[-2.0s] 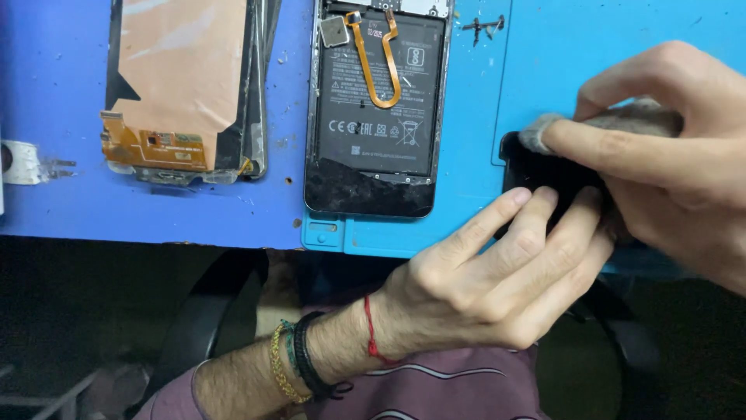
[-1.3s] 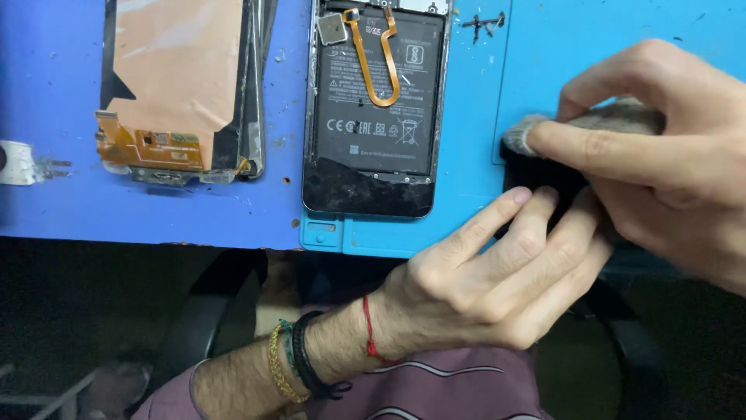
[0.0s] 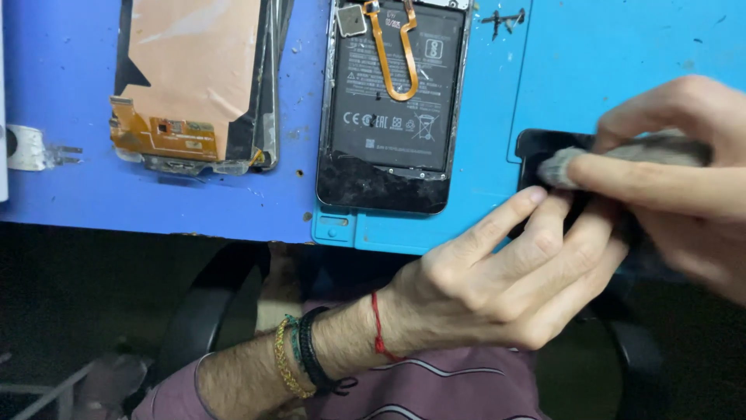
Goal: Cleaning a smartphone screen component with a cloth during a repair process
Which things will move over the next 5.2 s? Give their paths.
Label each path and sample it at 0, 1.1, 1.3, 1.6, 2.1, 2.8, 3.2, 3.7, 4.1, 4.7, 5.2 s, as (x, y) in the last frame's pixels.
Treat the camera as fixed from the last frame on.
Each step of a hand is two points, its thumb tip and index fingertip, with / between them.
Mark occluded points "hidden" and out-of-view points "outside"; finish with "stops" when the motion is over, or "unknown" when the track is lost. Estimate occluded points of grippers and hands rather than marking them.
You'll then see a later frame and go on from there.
black phone screen panel: (615, 189) (632, 186) (624, 191) (624, 192) (612, 182) (622, 182) (626, 184) (640, 187) (654, 185) (650, 186) (625, 186)
grey cleaning cloth: (641, 152) (675, 149) (613, 134) (612, 134) (610, 126) (680, 130) (618, 123) (738, 155) outside (699, 156) (681, 155)
left hand: (601, 258)/(610, 229) (617, 261)/(628, 225) (614, 263)/(628, 224) (611, 260)/(622, 225) (611, 261)/(622, 219) (610, 257)/(622, 222) (617, 258)/(630, 220) (632, 241)/(632, 225) (650, 244)/(656, 237) (614, 258)/(616, 237) (606, 271)/(577, 254)
right hand: (611, 172)/(557, 160) (635, 157)/(581, 154) (607, 141)/(556, 143) (594, 137)/(546, 141) (600, 136)/(558, 138) (637, 139)/(581, 132) (604, 129)/(553, 130) (675, 175)/(674, 147) (714, 217)/(710, 172) (646, 178)/(618, 155) (649, 169)/(598, 172)

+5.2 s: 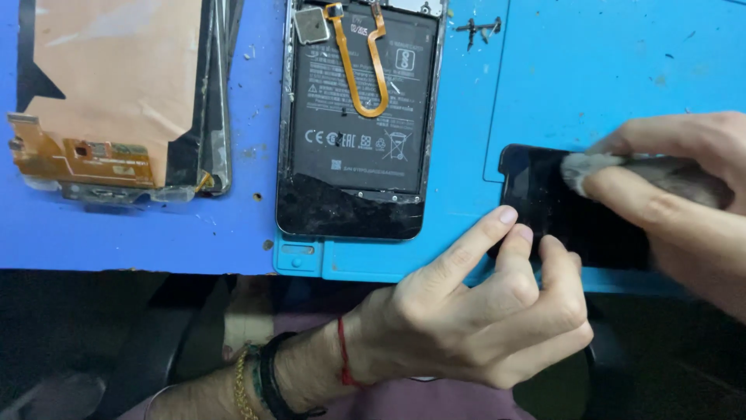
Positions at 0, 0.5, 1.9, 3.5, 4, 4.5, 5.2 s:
black phone screen panel: (604, 212) (597, 216) (608, 213) (615, 224) (630, 185) (653, 161) (631, 164)
grey cleaning cloth: (653, 175) (634, 153) (631, 166) (620, 195) (672, 190) (710, 187) (617, 165)
left hand: (587, 303)/(555, 280) (577, 264)/(554, 281) (583, 270)/(571, 274) (573, 297)/(568, 290) (582, 256)/(597, 233) (590, 234)/(611, 200) (556, 270)/(565, 210)
right hand: (622, 187)/(573, 190) (605, 174)/(565, 163) (592, 179)/(560, 179) (573, 205)/(535, 200) unknown

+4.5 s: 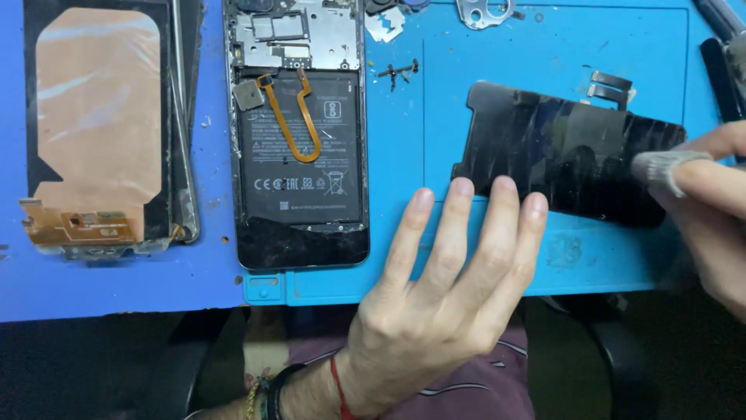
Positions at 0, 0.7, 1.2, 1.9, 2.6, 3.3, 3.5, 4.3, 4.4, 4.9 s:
black phone screen panel: (571, 157) (536, 166) (536, 165) (535, 160) (541, 157) (555, 163) stops
grey cleaning cloth: (674, 170) (547, 165) (554, 127) (550, 125) (542, 177) (540, 134) (545, 122) (551, 140) (559, 187) (553, 186)
left hand: (530, 231)/(539, 198) (481, 269)/(497, 212) (485, 232)/(495, 204) (476, 246)/(496, 203) (475, 262)/(487, 214) (497, 254)/(500, 209) (493, 254)/(502, 209) (491, 255)/(507, 211) (500, 266)/(511, 212) (500, 267)/(507, 213)
right hand: (662, 189)/(653, 163) (542, 181)/(496, 155) (530, 123)/(496, 134) (508, 128)/(483, 123) (501, 183)/(483, 171) (498, 142)/(478, 135) (508, 126)/(485, 121) (507, 148)/(486, 144) (534, 202)/(494, 184) (526, 201)/(486, 183)

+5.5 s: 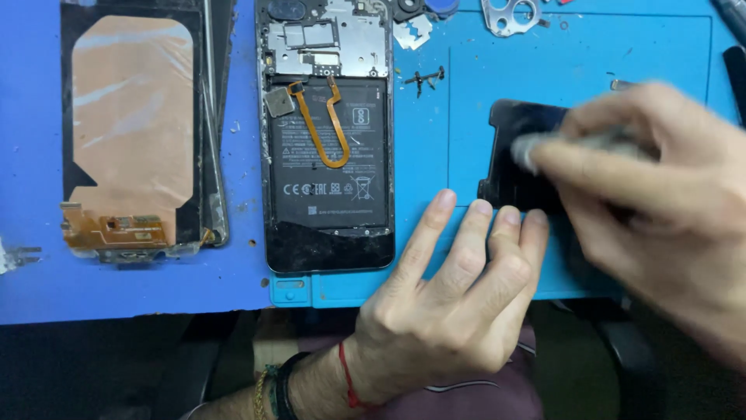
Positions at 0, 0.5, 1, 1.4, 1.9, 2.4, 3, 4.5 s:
black phone screen panel: (592, 169) (588, 170) (588, 173) (585, 173) (580, 174) (577, 171) (573, 174) (563, 178)
grey cleaning cloth: (594, 144) (592, 159) (586, 185) (566, 171) (565, 167) (569, 153) (570, 172) (583, 182)
left hand: (526, 252)/(539, 216) (529, 250)/(540, 222) (534, 270)/(533, 229) (525, 267)/(530, 230) (523, 259)/(523, 233) (517, 248)/(521, 231) (517, 265)/(518, 241) (508, 277)/(520, 221)
right hand: (552, 149)/(523, 143) (551, 167)/(523, 159) (545, 192)/(517, 185) (523, 181)/(502, 175) (520, 179)/(506, 170) (528, 169)/(504, 153) (523, 183)/(513, 174) (553, 204)/(532, 193)

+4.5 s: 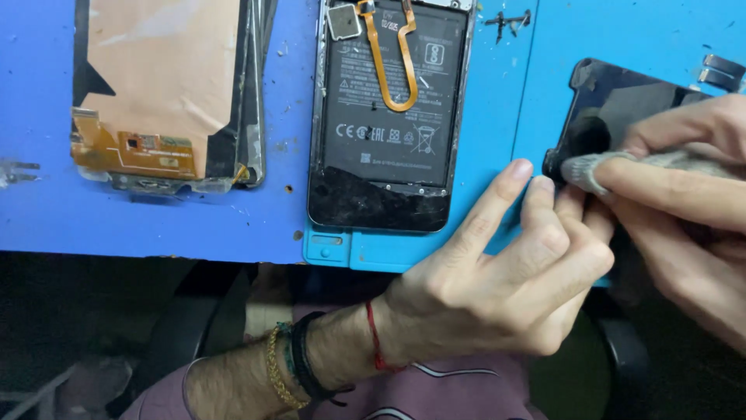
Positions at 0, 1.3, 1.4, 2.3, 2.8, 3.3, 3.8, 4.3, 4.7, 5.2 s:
black phone screen panel: (664, 146) (684, 150) (678, 150) (684, 146) (686, 143) (672, 136) (684, 134) (683, 134) (688, 138) (691, 144)
grey cleaning cloth: (653, 163) (651, 157) (657, 160) (644, 150) (668, 140) (642, 127) (652, 129) (647, 117) (650, 131) (648, 127)
left hand: (584, 250)/(590, 194) (592, 241)/(584, 196) (593, 234)/(596, 191) (592, 259)/(589, 205) (591, 254)/(588, 201) (577, 248)/(589, 186) (583, 243)/(596, 186) (587, 244)/(598, 182) (589, 244)/(598, 186) (594, 248)/(603, 184)
right hand: (610, 185)/(590, 171) (604, 167)/(575, 160) (613, 173)/(589, 167) (590, 158)/(572, 149) (606, 147)/(595, 142) (590, 142)/(581, 142) (591, 139)/(582, 134) (586, 122)/(570, 125) (591, 137)/(577, 140) (587, 132)/(572, 142)

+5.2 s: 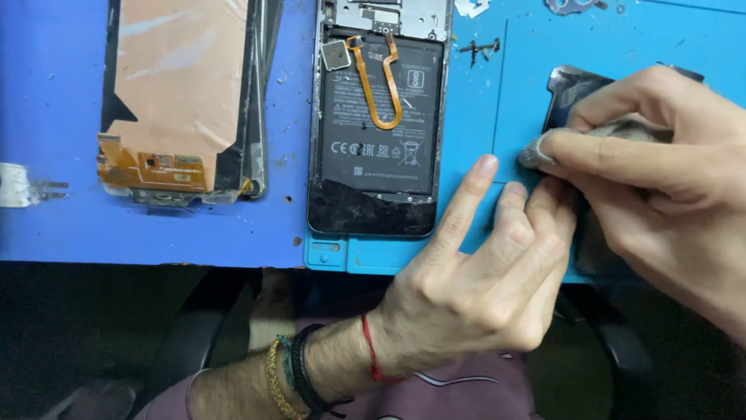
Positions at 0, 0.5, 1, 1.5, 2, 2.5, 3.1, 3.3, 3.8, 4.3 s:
grey cleaning cloth: (606, 133) (608, 144) (610, 147) (627, 141) (622, 135) (614, 130) (621, 135) (610, 147) (608, 138) (647, 143)
left hand: (558, 243)/(567, 186) (557, 242)/(562, 189) (558, 239)/(565, 190) (558, 239)/(569, 183) (558, 236)/(565, 184) (559, 243)/(565, 182) (561, 229)/(564, 185) (560, 239)/(561, 190) (566, 240)/(564, 183) (562, 207)/(568, 186)
right hand: (554, 139)/(541, 149) (560, 150)/(541, 159) (562, 155)/(547, 161) (573, 153)/(558, 151) (568, 145)/(556, 142) (552, 139)/(538, 143) (570, 140)/(557, 143) (559, 157)/(544, 160) (552, 145)/(538, 145) (591, 157)/(587, 152)

